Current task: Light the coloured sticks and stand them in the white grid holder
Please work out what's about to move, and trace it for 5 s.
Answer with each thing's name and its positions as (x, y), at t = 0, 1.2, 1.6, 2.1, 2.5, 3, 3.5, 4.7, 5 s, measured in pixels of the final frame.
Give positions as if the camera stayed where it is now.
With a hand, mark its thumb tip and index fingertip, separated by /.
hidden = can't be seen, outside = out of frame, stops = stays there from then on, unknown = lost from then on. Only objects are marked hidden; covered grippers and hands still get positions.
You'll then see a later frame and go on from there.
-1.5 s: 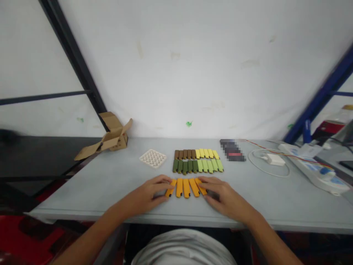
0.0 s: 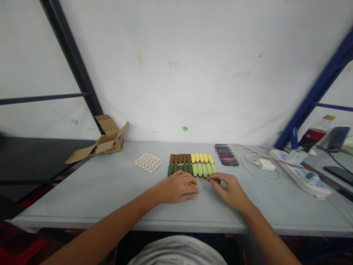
orange lighter: hidden (204, 147) (197, 148) (185, 147) (176, 145) (164, 144) (159, 153) stops
orange lighter: hidden (185, 186) (185, 186) (185, 186) (185, 186) (185, 186) (186, 186) (186, 187) (187, 148)
left hand: (195, 201)/(198, 195) (155, 145)/(154, 150) (137, 143)/(140, 147) (137, 140)/(140, 144) (175, 149)/(176, 146) (166, 145)/(166, 144) (161, 153)/(160, 153) (161, 157)/(160, 157) (162, 156)/(161, 157)
right hand: (212, 181)/(208, 182) (202, 151)/(200, 155) (195, 142)/(199, 152) unknown

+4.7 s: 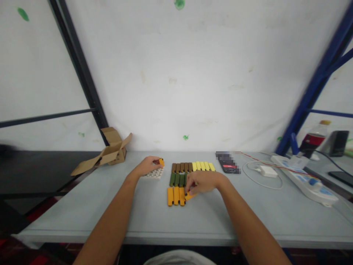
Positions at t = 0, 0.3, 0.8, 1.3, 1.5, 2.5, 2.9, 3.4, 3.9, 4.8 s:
orange lighter: (189, 197) (188, 157) (193, 163) (192, 161) (190, 162) (189, 163) (187, 164) (162, 157) (162, 162) (163, 163)
orange lighter: (182, 196) (182, 196) (182, 196) (182, 196) (182, 196) (182, 196) (182, 196) (182, 196) (183, 198) (186, 157)
left hand: (163, 166)/(163, 166) (165, 165)/(163, 166) (165, 165)/(164, 165) (162, 155)/(162, 153) (163, 156)/(163, 156) (163, 155)/(164, 156) (168, 154)/(170, 155) (166, 155)/(164, 156) (165, 163)/(161, 164) (167, 164)/(161, 163)
right hand: (191, 196)/(189, 196) (188, 158)/(187, 160) (189, 154)/(194, 166) (191, 153)/(193, 166) (188, 161)/(191, 168) (188, 162)/(191, 170) (188, 154)/(184, 163) (179, 165)/(182, 156) (189, 193)/(181, 197) (184, 158)/(184, 162)

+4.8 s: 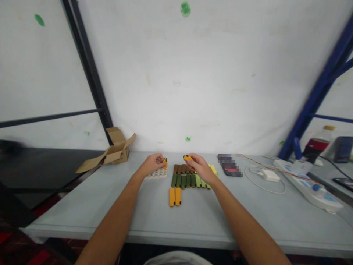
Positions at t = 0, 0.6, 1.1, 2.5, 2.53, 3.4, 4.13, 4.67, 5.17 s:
orange lighter: (188, 158) (195, 160) (196, 160) (192, 161) (192, 161) (164, 164) stops
orange lighter: (178, 197) (178, 197) (178, 197) (178, 197) (178, 197) (178, 197) (182, 202) (179, 175) (198, 158)
left hand: (168, 165)/(162, 164) (153, 148)/(157, 158) (154, 148)/(157, 158) (168, 153)/(169, 155) (172, 155)/(172, 154) (168, 164)/(165, 162) (169, 163)/(164, 163) (167, 165)/(166, 159) (168, 166)/(165, 160)
right hand: (186, 159)/(186, 163) (192, 151)/(196, 164) (195, 153)/(195, 164) unknown

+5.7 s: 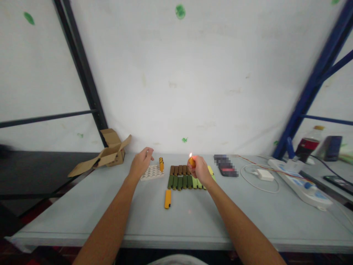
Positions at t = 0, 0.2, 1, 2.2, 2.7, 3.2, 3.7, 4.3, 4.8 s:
orange lighter: (182, 161) (178, 162) (161, 165) (161, 168) stops
orange lighter: (168, 199) (168, 199) (168, 198) (176, 165) (184, 170) (184, 166) (164, 163) (161, 168) (162, 168)
left hand: (152, 150)/(155, 152) (157, 150)/(157, 149) (163, 163)/(160, 164) (164, 169)/(158, 169) (159, 157)/(154, 165) (166, 156)/(168, 157) (170, 164)/(167, 163) (164, 170)/(162, 169) (163, 172)/(165, 167)

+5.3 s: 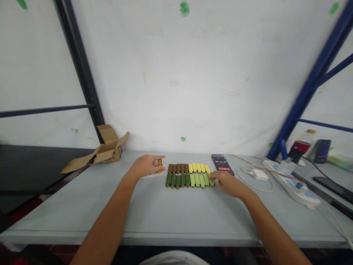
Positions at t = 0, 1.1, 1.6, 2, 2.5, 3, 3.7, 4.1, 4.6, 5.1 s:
light green lighter: (211, 180) (206, 157) (191, 161) (190, 162) (185, 165) (183, 165) (176, 164) (147, 154) (155, 159) (156, 161)
left hand: (163, 167)/(164, 158) (154, 151)/(155, 154) (153, 150)/(155, 156) (153, 150)/(155, 156) (154, 150)/(156, 156) (154, 150)/(156, 157) (177, 162)/(177, 160) (150, 152)/(147, 152) (157, 159)/(156, 159) (158, 163)/(157, 164)
right hand: (222, 182)/(209, 181) (203, 155)/(203, 161) (189, 155)/(189, 163) (187, 156)/(187, 165) (181, 162)/(183, 168) (183, 166)/(183, 171) (179, 158)/(180, 155) (190, 152)/(189, 149) (203, 158)/(202, 153) (214, 183)/(206, 184)

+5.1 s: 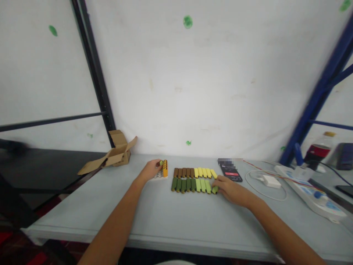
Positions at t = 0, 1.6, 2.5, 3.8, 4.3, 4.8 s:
light green lighter: (214, 187) (196, 168) (160, 156) (162, 167) stops
light green lighter: (208, 187) hidden hidden (209, 186) (211, 188) (214, 172)
left hand: (164, 166)/(163, 167) (156, 159)/(158, 155) (159, 154)/(156, 153) (163, 165)/(161, 165) (163, 167)/(161, 167) (162, 163)/(159, 159)
right hand: (220, 188)/(212, 188) (196, 159)/(194, 171) (187, 168)/(189, 158) (216, 192)/(206, 190) (216, 195)/(208, 190) (211, 175)/(208, 174)

